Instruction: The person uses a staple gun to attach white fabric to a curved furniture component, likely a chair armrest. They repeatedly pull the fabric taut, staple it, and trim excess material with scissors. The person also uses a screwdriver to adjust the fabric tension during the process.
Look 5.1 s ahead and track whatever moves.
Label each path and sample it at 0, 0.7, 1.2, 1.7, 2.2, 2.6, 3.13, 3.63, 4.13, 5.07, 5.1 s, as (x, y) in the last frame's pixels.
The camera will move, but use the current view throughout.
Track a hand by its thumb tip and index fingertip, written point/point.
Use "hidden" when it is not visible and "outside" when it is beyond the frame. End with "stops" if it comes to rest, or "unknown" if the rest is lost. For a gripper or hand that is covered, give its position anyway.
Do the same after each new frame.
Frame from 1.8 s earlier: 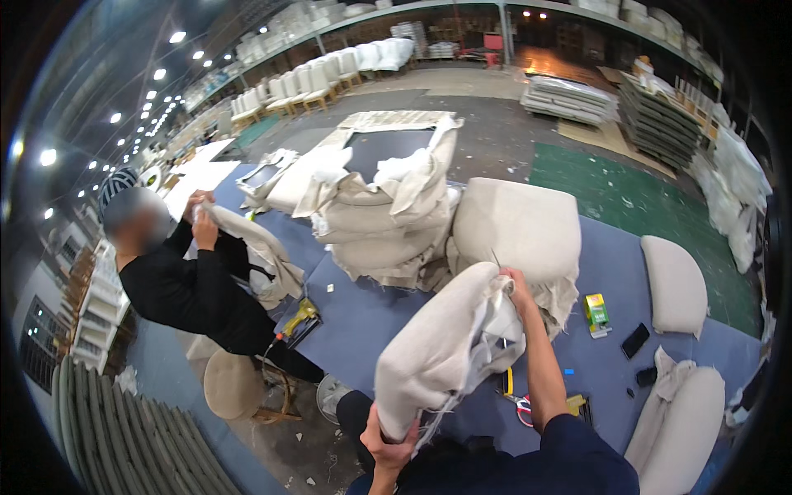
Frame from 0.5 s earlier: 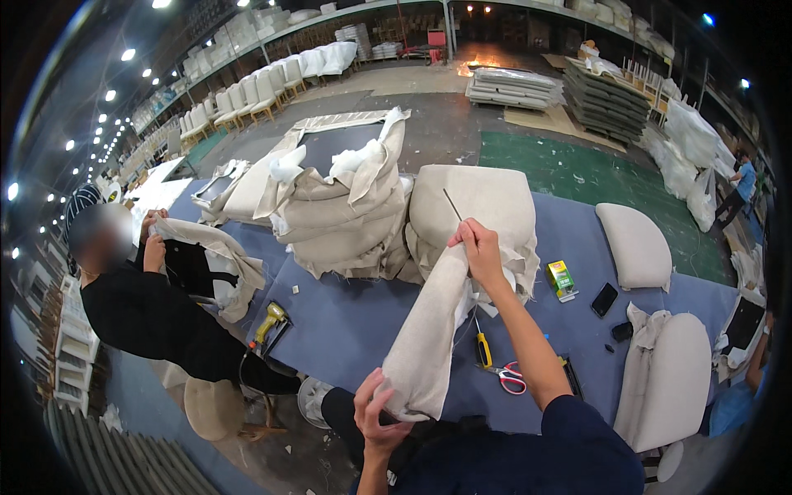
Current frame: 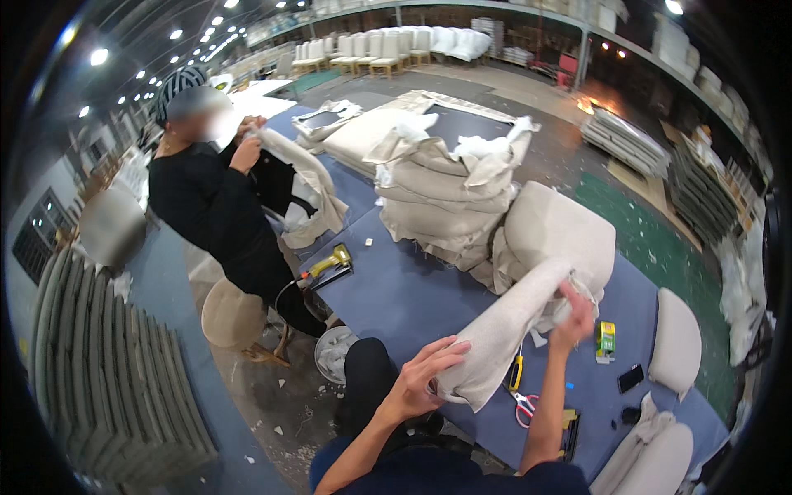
beige fabric-covered chair cushion: (507, 332) (502, 329) (485, 333) (488, 339) (489, 358) (475, 342) (463, 316) (459, 315) (472, 322) (474, 334) (472, 333)
yellow pneumatic staple gun: (568, 431) (568, 431) (568, 431) (568, 431) (568, 431) (568, 431) (568, 431) (563, 427) (574, 426) (457, 425) (456, 424)
left hand: (458, 390)/(459, 355) (450, 379)/(437, 331) (409, 388)/(430, 346) (411, 384)/(426, 362) (423, 392)/(433, 374) (412, 380)/(417, 347) (392, 348)/(392, 313) (396, 358)/(400, 320) (409, 369)/(413, 328) (405, 381)/(410, 338) (405, 382)/(408, 337)
right hand: (578, 300)/(565, 293) (575, 291)/(585, 272) (542, 277)/(530, 275) (450, 387)/(450, 370) (462, 393)/(456, 374) (429, 373)/(421, 370) (399, 354)/(395, 351) (550, 440)/(577, 428) (566, 425)/(574, 419) (425, 438)/(435, 424) (424, 438)/(435, 424)

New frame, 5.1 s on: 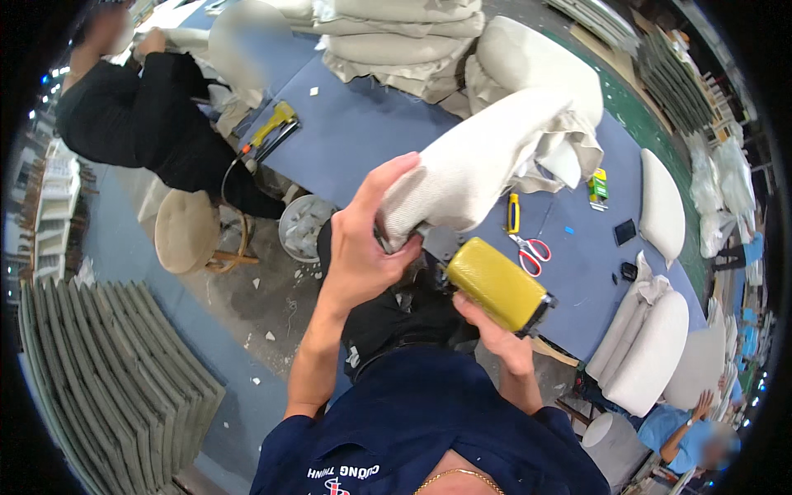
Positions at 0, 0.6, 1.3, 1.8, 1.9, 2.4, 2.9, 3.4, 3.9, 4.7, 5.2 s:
beige fabric-covered chair cushion: (483, 161) (485, 188) (444, 143) (454, 135) (453, 137) (442, 130) (437, 127) (446, 120) (438, 128) (458, 132) (444, 136)
yellow pneumatic staple gun: (495, 283) (574, 220) (539, 150) (567, 126) (563, 128) (550, 149) (530, 139) (529, 153) (524, 173) (510, 190) (513, 202)
left hand: (417, 233)/(415, 162) (523, 97)/(504, 70) (486, 94)/(482, 63) (482, 100)/(503, 61) (482, 100)/(505, 61) (493, 95)/(495, 60) (447, 101)/(444, 66) (439, 124)/(481, 69) (446, 77)/(430, 94) (422, 156)/(461, 92) (424, 124)/(416, 130)
right hand: (450, 308)/(459, 287) (541, 231)/(544, 219) (483, 169)/(489, 153) (507, 141)/(509, 129) (504, 143)/(505, 131) (495, 166)/(491, 154) (473, 162)/(475, 148) (468, 176)/(473, 164) (474, 193)/(475, 183) (459, 212)/(462, 198) (464, 220)/(466, 213)

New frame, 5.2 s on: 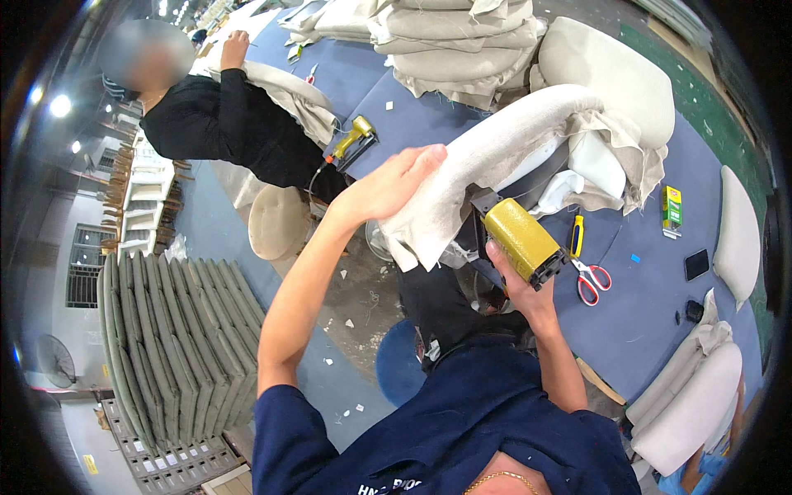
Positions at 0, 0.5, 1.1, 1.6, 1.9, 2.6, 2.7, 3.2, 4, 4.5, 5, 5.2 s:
beige fabric-covered chair cushion: (485, 161) (502, 158) (499, 165) (496, 170) (491, 176) (491, 177) (496, 176) (575, 191) (573, 167) (587, 158) (552, 207) (536, 221)
yellow pneumatic staple gun: (520, 239) (504, 249) (480, 263) (474, 273) (461, 285) (464, 292) (475, 290) (632, 286) (624, 298) stops
yellow-handled screwdriver: (577, 235) (577, 235) (577, 235) (577, 235) (577, 235) (577, 235) (577, 235) (579, 240) (583, 249) (687, 208) (648, 112) (645, 140)
left hand: (445, 160)/(450, 160) (437, 208)/(458, 147) (431, 184)/(434, 158) (423, 224)/(447, 165) (416, 232)/(449, 169) (417, 249)/(439, 166) (422, 255)/(437, 169) (537, 258)/(547, 237) (595, 193)/(570, 132) (594, 197)/(559, 125) (525, 235)/(502, 188) (484, 252)/(451, 210)
right hand: (487, 249)/(494, 241) (468, 261)/(476, 247) (476, 257)/(484, 252) (457, 278)/(464, 270) (452, 285)/(459, 280) (446, 297)/(450, 281) (454, 300)/(459, 283) (621, 304)/(635, 286) (582, 240)/(583, 241) (690, 210)/(694, 182) (650, 103)/(645, 88) (644, 130)/(641, 121)

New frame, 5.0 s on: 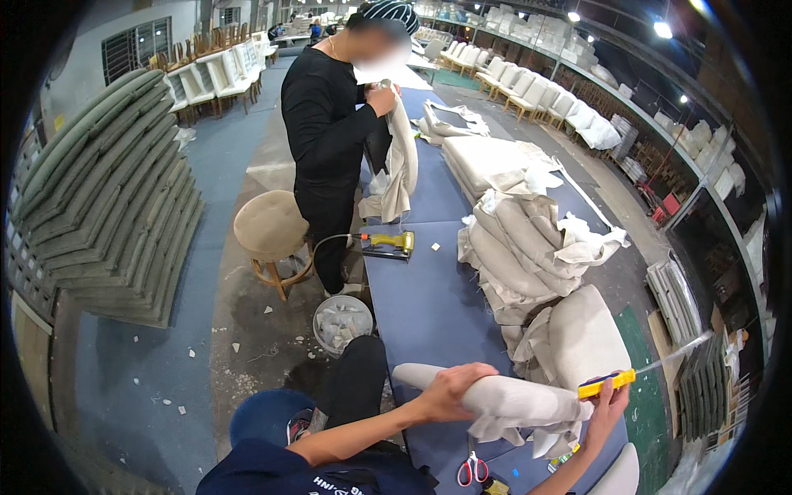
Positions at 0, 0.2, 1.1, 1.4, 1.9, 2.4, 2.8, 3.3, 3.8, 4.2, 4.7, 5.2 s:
beige fabric-covered chair cushion: (510, 403) (489, 405) (485, 386) (465, 404) (450, 340) (485, 297) (478, 284) (454, 255) (498, 272) (488, 266) (467, 255) (467, 251)
yellow-handled screwdriver: (608, 384) (591, 399) (583, 404) (557, 422) (557, 388) (577, 405) (533, 466) (511, 471) (506, 457) stops
red and white scissors: (471, 464) (471, 464) (471, 464) (471, 464) (471, 464) (471, 464) (471, 464) (471, 464) (471, 464) (474, 469) (509, 456) (513, 331)
left hand: (479, 408)/(495, 373) (442, 400)/(446, 360) (426, 373)/(427, 339) (420, 366)/(431, 346) (465, 321)/(480, 288) (495, 320)/(498, 289) (500, 309)/(500, 279) (498, 285)/(511, 251) (530, 290)/(559, 291) (529, 274)/(546, 273) (497, 261)/(493, 252) (499, 261)/(487, 253)
right hand: (612, 380)/(615, 370) (593, 393)/(595, 387) (585, 406)/(581, 403) (563, 422)/(549, 425) (541, 406)/(536, 402) (563, 438)/(567, 441) outside (500, 477)/(505, 480) (453, 473)/(470, 465) (456, 478)/(474, 472) (495, 468)/(500, 467) (491, 359)/(482, 363)

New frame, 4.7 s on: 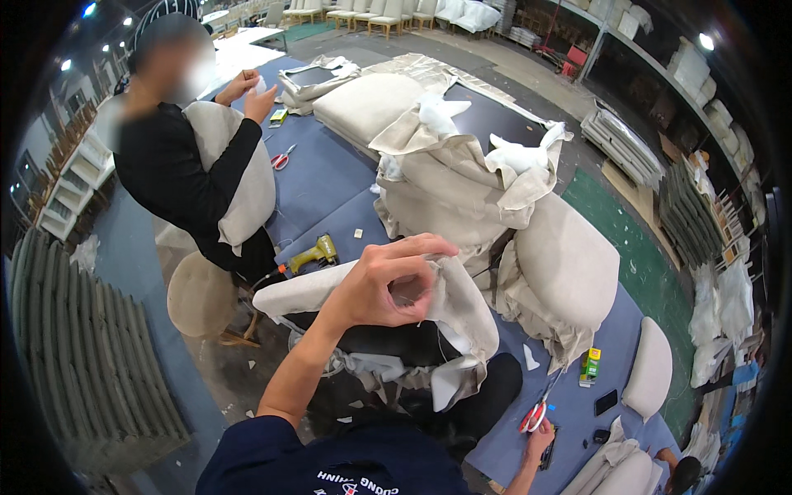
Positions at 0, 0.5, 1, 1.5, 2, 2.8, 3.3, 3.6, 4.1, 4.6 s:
beige fabric-covered chair cushion: (384, 309) (381, 308) (395, 307) (411, 304) (405, 310) (403, 321) (412, 324) (429, 317) (437, 305) (416, 313)
red and white scissors: (537, 412) (484, 385) (440, 380) (430, 382) (430, 362) (458, 372) (450, 374) (451, 374) (535, 407) (530, 421)
small white padding scrap: hidden hidden hidden hidden hidden hidden (440, 338) (440, 338) (440, 338) (481, 341)
left hand: (426, 292)/(415, 288) (429, 295)/(408, 299) (412, 292)/(400, 295) (416, 290)/(404, 291) (409, 305)/(395, 306) (433, 325)/(417, 324) (435, 329)/(421, 327) (437, 323)/(427, 316) (431, 327)/(426, 316) (465, 342)/(456, 334)
right hand: (531, 418)/(535, 413) (473, 387)/(465, 385) (435, 383)/(409, 375) (422, 386)/(403, 383) (418, 368)/(411, 368) (452, 383)/(445, 381) (429, 376)/(434, 385) (432, 371)/(433, 387) (529, 401)/(536, 411) (487, 334)/(501, 318)

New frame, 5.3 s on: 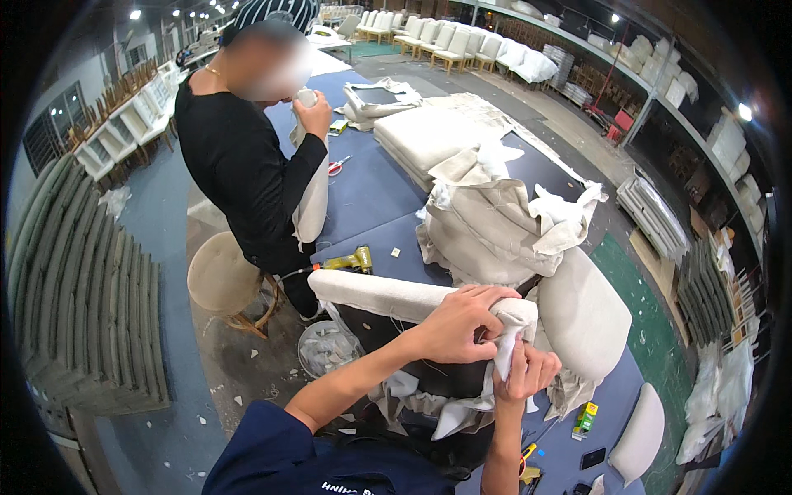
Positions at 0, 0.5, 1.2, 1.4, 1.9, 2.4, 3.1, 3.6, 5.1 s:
beige fabric-covered chair cushion: (427, 316) (427, 305) (452, 323) (450, 326) (441, 341) (416, 346) (416, 346) (422, 345) (444, 366)
small white padding scrap: (506, 346) (483, 320) (483, 354) (469, 355) (538, 304) (489, 332) (492, 318) (477, 300) hidden
left hand: (487, 349)/(474, 341) (460, 320)/(453, 314) (460, 339)/(449, 329) (457, 342)/(449, 333) (468, 373)/(457, 368) (484, 331)/(475, 326) (486, 324)/(470, 321) (464, 300)/(463, 285) (387, 344)/(387, 334)
right hand: (504, 345)/(521, 335) (476, 324)/(483, 318) (482, 343)/(500, 341) (466, 350)/(478, 351) (549, 305)/(542, 313) (471, 331)/(481, 320) (476, 333)/(476, 322) (494, 387)/(509, 362) (516, 403)/(520, 363)

